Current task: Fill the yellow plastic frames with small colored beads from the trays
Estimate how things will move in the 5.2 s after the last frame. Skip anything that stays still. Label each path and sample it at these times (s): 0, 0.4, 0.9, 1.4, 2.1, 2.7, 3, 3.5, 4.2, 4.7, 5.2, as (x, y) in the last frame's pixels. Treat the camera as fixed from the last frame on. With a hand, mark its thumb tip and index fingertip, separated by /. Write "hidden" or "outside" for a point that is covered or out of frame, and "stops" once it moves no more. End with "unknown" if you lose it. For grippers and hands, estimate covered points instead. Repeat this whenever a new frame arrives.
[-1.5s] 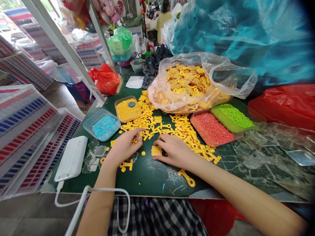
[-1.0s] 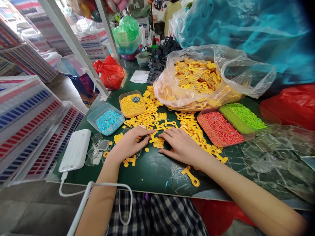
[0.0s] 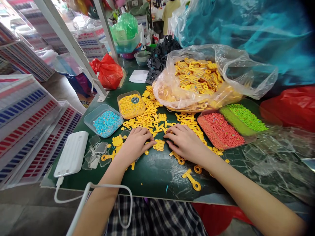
right hand: (167, 141)/(165, 140) (165, 140)/(165, 142) (166, 139)/(167, 140) (165, 139)/(165, 141) (165, 139)/(166, 142) (164, 145)/(165, 146) (164, 145)/(165, 146) (166, 144)/(167, 146) (165, 145)/(167, 146) (167, 145)/(168, 146) (168, 146)/(170, 149)

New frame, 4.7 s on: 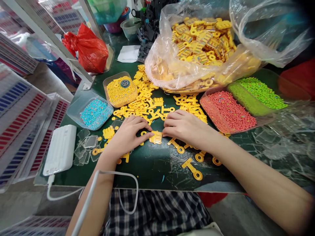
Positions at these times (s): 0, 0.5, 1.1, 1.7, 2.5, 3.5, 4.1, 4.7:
right hand: (164, 133)/(165, 135) (164, 135)/(167, 138) (164, 135)/(162, 135) (162, 135)/(164, 138) (160, 136)/(163, 138) (160, 137)/(164, 137) (163, 134)/(165, 137) (158, 135)/(158, 134)

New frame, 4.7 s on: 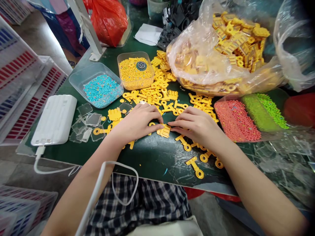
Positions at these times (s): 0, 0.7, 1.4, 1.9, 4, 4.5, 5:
right hand: (170, 128)/(167, 127) (171, 128)/(170, 130) (170, 129)/(171, 130) (170, 129)/(171, 131) (165, 130)/(165, 124) (164, 130)/(164, 124) (162, 134)/(164, 127)

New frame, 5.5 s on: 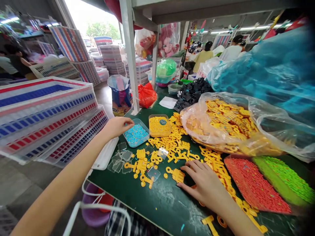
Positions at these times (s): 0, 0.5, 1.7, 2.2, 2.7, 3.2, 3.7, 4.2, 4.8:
left hand: (134, 126)/(133, 127) (139, 136)/(137, 135) (140, 131)/(138, 132) (149, 131)/(145, 132) (184, 169)/(181, 168) (184, 170)/(182, 171) (187, 169)/(183, 169) (187, 170)/(183, 171) (181, 168)/(173, 166)

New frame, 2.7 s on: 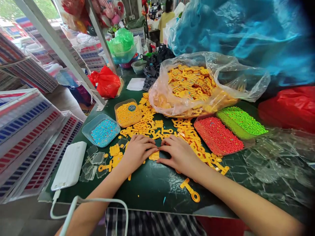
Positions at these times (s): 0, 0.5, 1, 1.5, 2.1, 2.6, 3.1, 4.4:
left hand: (158, 149)/(157, 150) (158, 151)/(158, 152) (159, 150)/(158, 150) (160, 150)/(159, 152) (155, 150)/(149, 151) (113, 125)/(112, 129) (136, 116)/(135, 117) (136, 117)/(133, 118)

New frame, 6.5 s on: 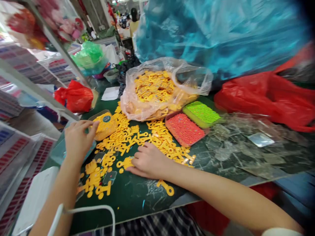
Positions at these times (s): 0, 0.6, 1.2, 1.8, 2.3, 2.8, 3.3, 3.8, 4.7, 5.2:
left hand: (99, 124)/(97, 129) (198, 134)/(199, 133) (199, 133)/(194, 133) (131, 157)/(131, 157) (130, 165)/(134, 165) (131, 167)/(133, 163) (132, 171)/(134, 167) (148, 184)/(148, 182) (85, 158)/(94, 154) (95, 157)/(99, 156)
right hand: (126, 171)/(140, 167) (122, 208)/(127, 201) (112, 216)/(109, 204) (141, 167)/(146, 165) (150, 143)/(153, 146) (193, 133)/(192, 134) (186, 130)/(187, 132) (152, 166)/(155, 166) (129, 164)/(132, 165) (129, 167)/(131, 168)

